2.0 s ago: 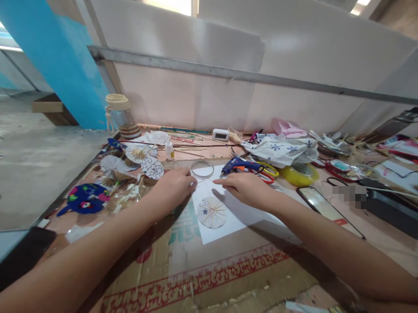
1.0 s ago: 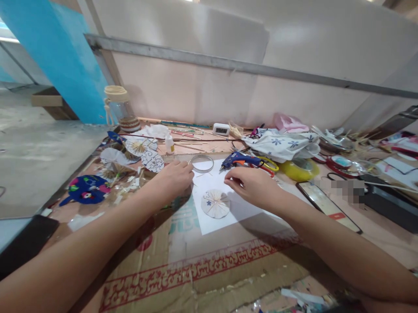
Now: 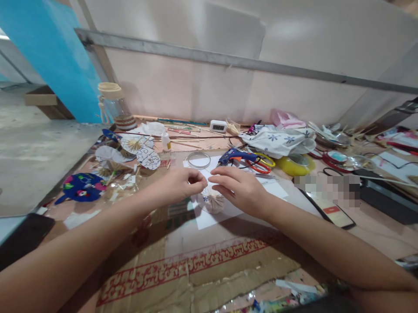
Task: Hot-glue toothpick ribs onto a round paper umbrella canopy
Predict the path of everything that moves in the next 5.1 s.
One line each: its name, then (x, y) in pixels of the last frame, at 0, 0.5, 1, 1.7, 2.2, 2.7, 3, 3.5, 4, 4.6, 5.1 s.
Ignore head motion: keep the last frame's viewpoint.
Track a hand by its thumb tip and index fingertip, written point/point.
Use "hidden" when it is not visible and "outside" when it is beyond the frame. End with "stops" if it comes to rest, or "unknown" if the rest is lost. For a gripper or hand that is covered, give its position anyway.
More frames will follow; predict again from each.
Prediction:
wooden toothpick: (205, 181) (215, 181) (218, 198) (223, 216) (216, 202) (216, 204) (216, 203) (218, 207) (216, 204) stops
left hand: (205, 183)/(200, 190) (212, 182)/(212, 180) (209, 213)/(213, 191) (210, 210)/(212, 192) stops
right hand: (215, 186)/(208, 184) (219, 179)/(219, 181) (218, 195)/(219, 197) (220, 210)/(223, 212) (216, 198)/(216, 201) (216, 201)/(216, 203) (216, 199)/(216, 203) (216, 200)/(217, 204) (216, 199)/(216, 204) (215, 198)/(215, 203) (214, 198)/(214, 200)

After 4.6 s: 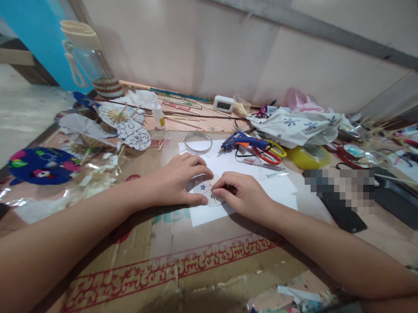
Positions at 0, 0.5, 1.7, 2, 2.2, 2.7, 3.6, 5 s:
left hand: (207, 204)/(210, 181) (206, 203)/(210, 181) (205, 203)/(211, 181) (205, 203)/(210, 181) (205, 203)/(210, 181) (205, 203)/(210, 181) (191, 171)/(195, 171) (170, 136)/(155, 146)
right hand: (214, 190)/(213, 195) (212, 190)/(212, 192) (220, 194)/(215, 200) (223, 195)/(216, 202) (221, 196)/(213, 202) (219, 193)/(216, 203) (226, 180)/(220, 182) (226, 183)/(221, 190)

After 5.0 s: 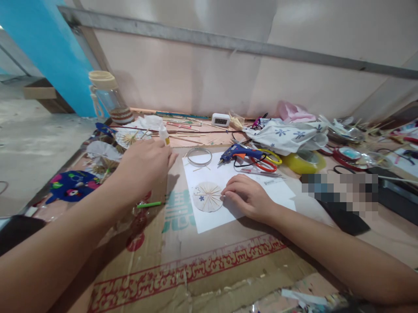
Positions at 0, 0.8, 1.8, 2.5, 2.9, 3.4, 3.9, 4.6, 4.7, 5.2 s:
left hand: (175, 154)/(163, 163) (203, 206)/(210, 188) (203, 205)/(210, 188) (203, 192)/(208, 186) (207, 193)/(209, 185) (199, 197)/(204, 184) (199, 197)/(205, 187) stops
right hand: (226, 192)/(222, 198) (220, 195)/(216, 199) (251, 184)/(255, 191) (263, 181)/(268, 192) (220, 185)/(224, 191) (222, 192)/(217, 196) (219, 194)/(219, 201) (263, 171)/(267, 189) (246, 186)/(256, 198) (219, 189)/(220, 193)

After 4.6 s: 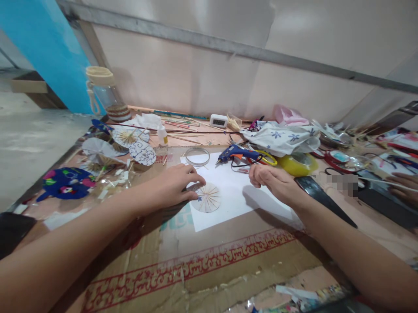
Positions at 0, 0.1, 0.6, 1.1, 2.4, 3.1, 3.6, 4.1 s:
left hand: (196, 195)/(203, 186) (196, 195)/(203, 186) (198, 196)/(203, 187) (198, 196)/(203, 187) (217, 188)/(212, 180) (194, 164)/(197, 167) (135, 159)/(151, 156) (199, 192)/(211, 186)
right hand: (260, 171)/(263, 188) (244, 185)/(253, 197) (217, 188)/(218, 192) (218, 190)/(217, 194) (214, 165)/(217, 185) (217, 164)/(204, 171) (232, 155)/(227, 155) (245, 158)/(235, 149)

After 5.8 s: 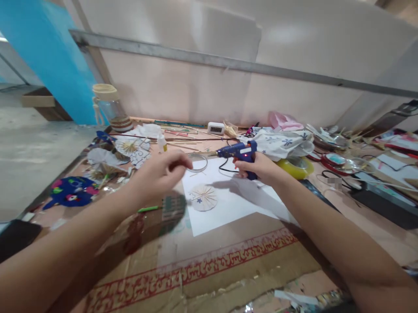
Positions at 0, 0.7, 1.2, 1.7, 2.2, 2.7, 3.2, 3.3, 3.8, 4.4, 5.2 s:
blue hot glue gun: (241, 154) (233, 190) (229, 195) (230, 196) (229, 197) (228, 197) (229, 197) (229, 197) (229, 198) (230, 198) (231, 200)
left hand: (189, 173)/(191, 170) (197, 199)/(207, 191) (199, 202)/(205, 193) (197, 195)/(204, 189) stops
right hand: (231, 164)/(235, 164) (230, 202)/(233, 200) (226, 204)/(235, 204) (227, 204)/(234, 204) (226, 206)/(238, 208) (227, 206)/(238, 208) (226, 206)/(236, 209) (226, 207)/(236, 208) (226, 206)/(236, 208) (227, 208)/(235, 208) (228, 211)/(236, 210)

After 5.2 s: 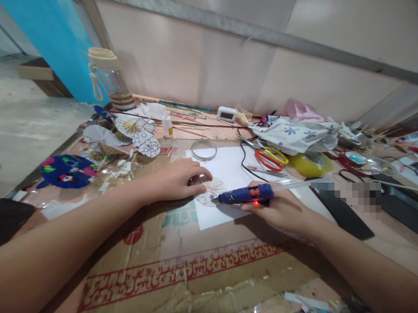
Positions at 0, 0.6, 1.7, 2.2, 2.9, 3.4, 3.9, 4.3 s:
blue hot glue gun: (248, 195) (249, 197) (267, 176) (256, 144) stops
left hand: (206, 188)/(210, 182) (206, 188)/(210, 182) (206, 188)/(210, 182) (204, 186)/(205, 180) (202, 185)/(200, 178) (202, 184)/(199, 178) (202, 185)/(196, 179) (202, 185)/(201, 178)
right hand: (238, 205)/(246, 204) (239, 206)/(247, 206) (258, 182)/(263, 189) unknown

